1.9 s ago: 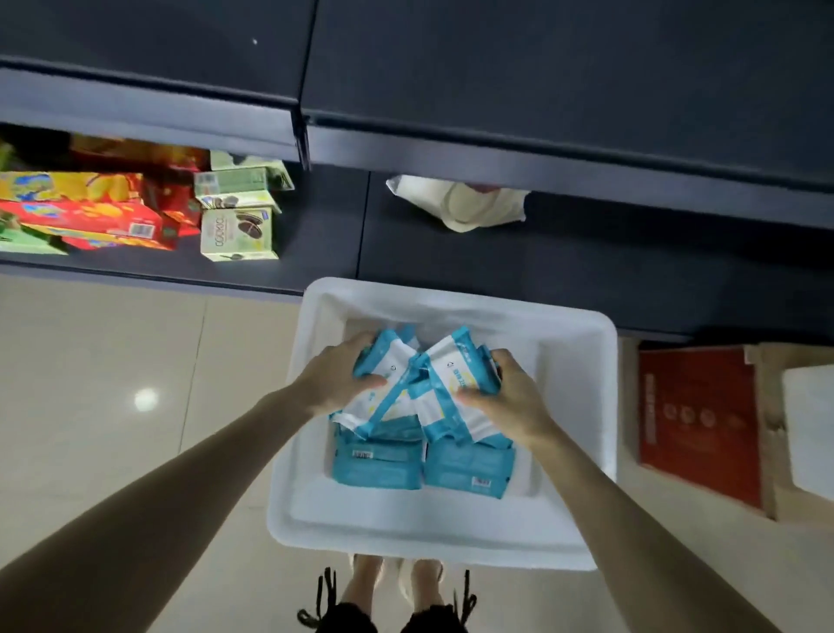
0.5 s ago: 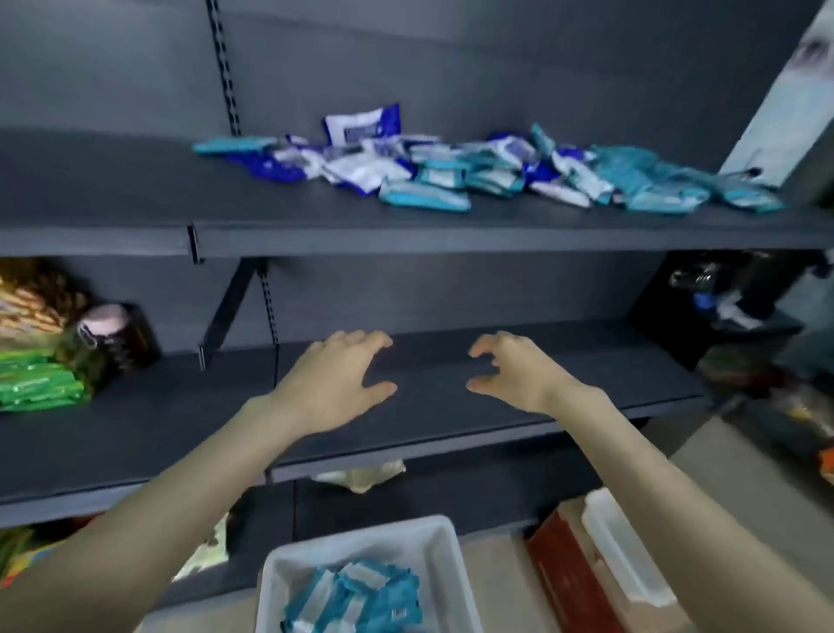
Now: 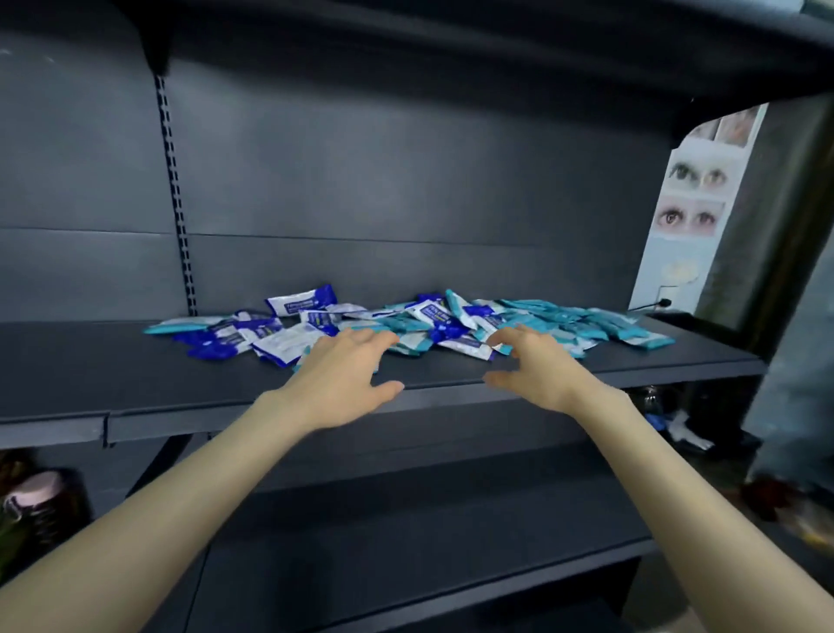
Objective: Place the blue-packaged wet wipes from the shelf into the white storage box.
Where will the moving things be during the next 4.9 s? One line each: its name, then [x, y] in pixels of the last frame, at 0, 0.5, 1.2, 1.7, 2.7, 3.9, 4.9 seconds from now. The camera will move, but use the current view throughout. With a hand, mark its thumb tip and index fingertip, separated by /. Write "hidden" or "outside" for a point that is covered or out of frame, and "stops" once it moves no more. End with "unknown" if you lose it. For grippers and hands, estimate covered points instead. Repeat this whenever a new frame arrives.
bunch of teal wet wipe packs: hidden [560, 322] [530, 328] [525, 329] [505, 313] [520, 253] [282, 577]
bunch of teal wet wipe packs: hidden hidden [552, 311] [545, 317] [535, 304] [567, 258] [369, 517]
left hand: [408, 377]/[401, 331] [539, 342]/[522, 312] [540, 324]/[515, 316] [540, 330]/[523, 322] [515, 306]/[488, 299] [532, 246]/[513, 240] [283, 548]/[255, 542]
right hand: [484, 373]/[486, 338] [583, 333]/[578, 307] [555, 313]/[557, 303] [542, 312]/[551, 301] [538, 303]/[537, 295] [569, 261]/[567, 252] [368, 518]/[368, 504]

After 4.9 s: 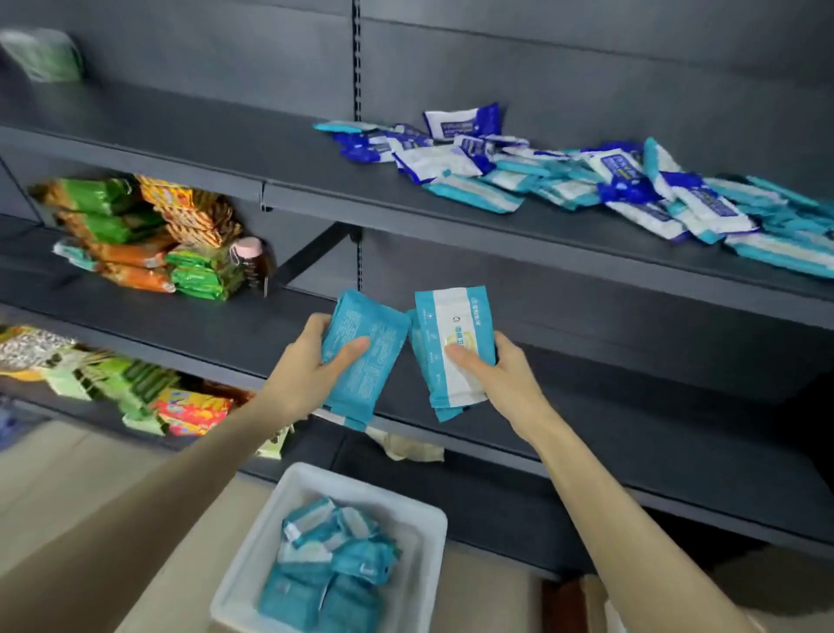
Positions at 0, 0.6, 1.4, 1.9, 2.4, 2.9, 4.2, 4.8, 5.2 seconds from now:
bunch of teal wet wipe packs: [361, 358] [290, 485] [311, 510] stops
bunch of teal wet wipe packs: [453, 348] [345, 494] [343, 520] stops
bunch of teal wet wipe packs: [474, 192] [474, 192] [474, 192] [474, 192] [474, 192] [474, 192] [475, 171] [506, 177] [508, 176]
left hand: [364, 334]/[347, 321] [298, 473]/[294, 461] [296, 565]/[310, 545] [302, 510]/[311, 497] [320, 295]/[336, 256] [396, 170]/[403, 126] [503, 145]/[481, 147] [520, 152]/[497, 157] [521, 158]/[495, 138]
right hand: [449, 345]/[456, 336] [341, 495]/[350, 488] [345, 579]/[353, 559] [360, 529]/[367, 516] [405, 314]/[422, 286] [499, 180]/[518, 148] [562, 190]/[559, 188] [554, 161]/[590, 164] [565, 166]/[593, 171]

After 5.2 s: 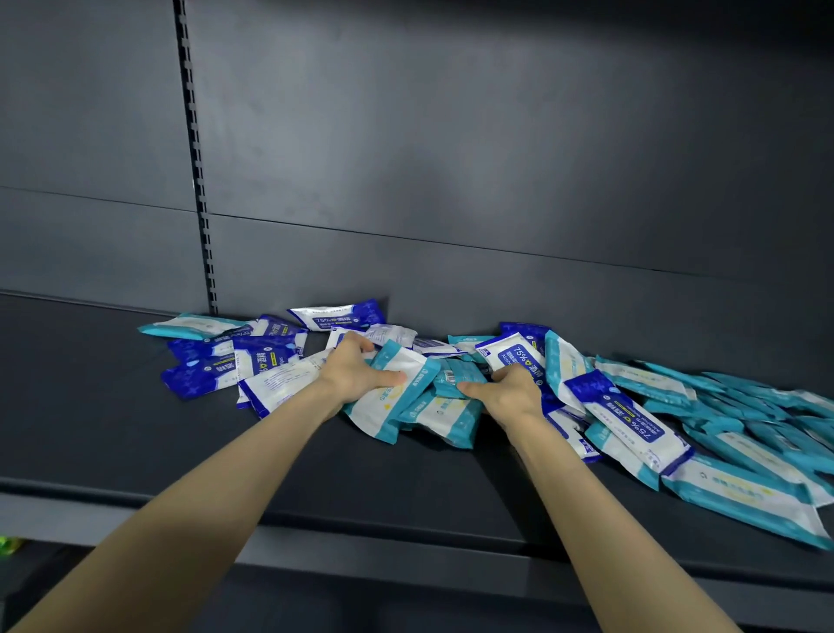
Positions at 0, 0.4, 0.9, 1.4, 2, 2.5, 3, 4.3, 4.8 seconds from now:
bunch of teal wet wipe packs: [392, 390] [368, 395] [352, 440] [306, 466] outside outside outside outside hidden
bunch of teal wet wipe packs: [448, 402] [454, 419] [459, 464] [452, 519] hidden outside outside outside hidden
left hand: [403, 373]/[372, 346] [385, 372]/[362, 353] [370, 412]/[342, 418] [340, 415]/[307, 351] outside outside outside outside outside/[456, 607]
right hand: [457, 380]/[490, 377] [453, 396]/[487, 368] [435, 409]/[467, 396] [444, 413]/[467, 388] outside outside outside outside outside

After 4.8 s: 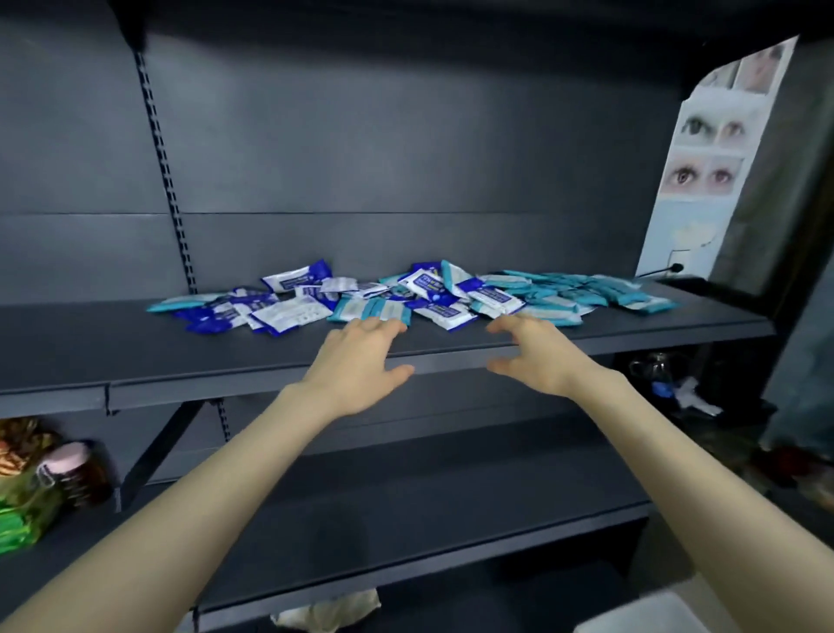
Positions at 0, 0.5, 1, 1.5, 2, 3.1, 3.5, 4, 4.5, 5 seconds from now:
bunch of teal wet wipe packs: hidden hidden [517, 289] [517, 289] [520, 287] [514, 290] [518, 285] [522, 266] [500, 249] [386, 372]
bunch of teal wet wipe packs: hidden hidden [562, 281] [562, 281] [559, 279] [559, 281] [557, 280] [569, 269] [556, 257] [458, 365]
left hand: [416, 361]/[408, 318] [543, 309]/[527, 279] [550, 280]/[539, 262] [541, 272]/[522, 260] [529, 269]/[522, 272] [528, 272]/[490, 276] [532, 274]/[502, 276] [532, 264]/[512, 256] [507, 250]/[491, 242] [391, 376]/[364, 357]
right hand: [485, 362]/[484, 324] [588, 306]/[583, 280] [588, 280]/[591, 267] [567, 276]/[573, 273] [556, 273]/[569, 276] [555, 273]/[565, 273] [557, 273]/[569, 269] [569, 268]/[561, 265] [557, 250]/[549, 246] [457, 364]/[454, 350]

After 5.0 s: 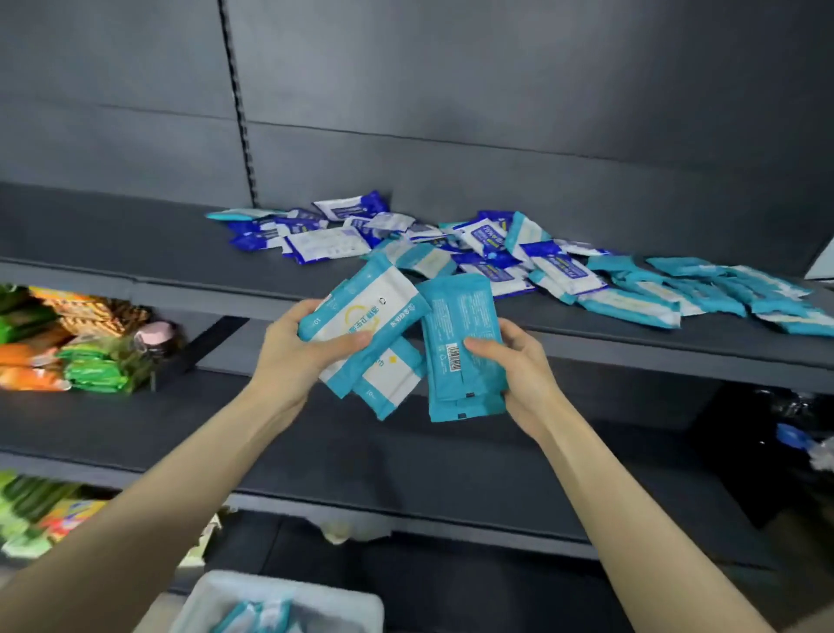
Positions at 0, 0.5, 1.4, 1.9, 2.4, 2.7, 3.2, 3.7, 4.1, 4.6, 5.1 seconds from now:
bunch of teal wet wipe packs: [369, 332] [209, 531] outside outside stops
bunch of teal wet wipe packs: [463, 345] [297, 527] outside outside stops
teal and white wet wipe pack: [397, 253] [397, 253] [397, 253] [397, 253] [397, 253] [397, 253] [397, 253] [397, 253] [396, 252] [380, 233] [300, 222]
teal and white wet wipe pack: [431, 261] [431, 261] [431, 261] [431, 261] [431, 261] [431, 261] [431, 261] [431, 261] [431, 262] [424, 247] [371, 225]
left hand: [369, 338]/[348, 308] [211, 537]/[198, 512] outside/[216, 626] outside/[216, 616] [204, 495]/[225, 461] [194, 378]/[220, 331] [294, 271]/[305, 238] [389, 251]/[377, 243] [404, 248]/[377, 249] [380, 238]/[370, 230] [304, 217]/[311, 230]
right hand: [463, 343]/[467, 325] [306, 522]/[316, 504] outside outside [258, 503]/[278, 475] [287, 393]/[313, 357] [372, 281]/[394, 258] [428, 246]/[446, 239] [423, 255]/[455, 246] [419, 253]/[437, 226] [375, 229]/[404, 207]

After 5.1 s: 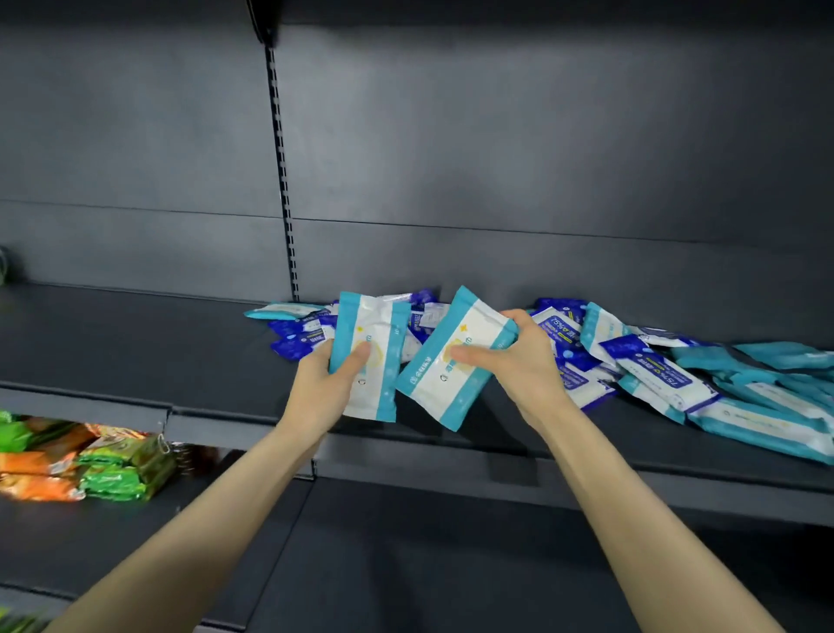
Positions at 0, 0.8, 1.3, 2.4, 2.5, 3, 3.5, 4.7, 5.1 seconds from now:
teal and white wet wipe pack: [369, 356] outside outside outside outside hidden hidden hidden hidden
teal and white wet wipe pack: [455, 359] outside outside outside outside hidden hidden hidden hidden
teal and white wet wipe pack: [283, 312] [283, 312] [283, 312] [283, 312] [283, 312] [283, 312] [283, 312] [305, 315] [297, 309]
left hand: [367, 341]/[372, 354] outside outside outside outside [209, 504]/[233, 433] [316, 378]/[310, 345] [310, 310]/[290, 317] [302, 306]/[266, 297]
right hand: [451, 354]/[483, 326] outside outside outside outside [335, 520]/[362, 463] [399, 389]/[411, 352] [429, 331]/[436, 315] [466, 323]/[479, 315]

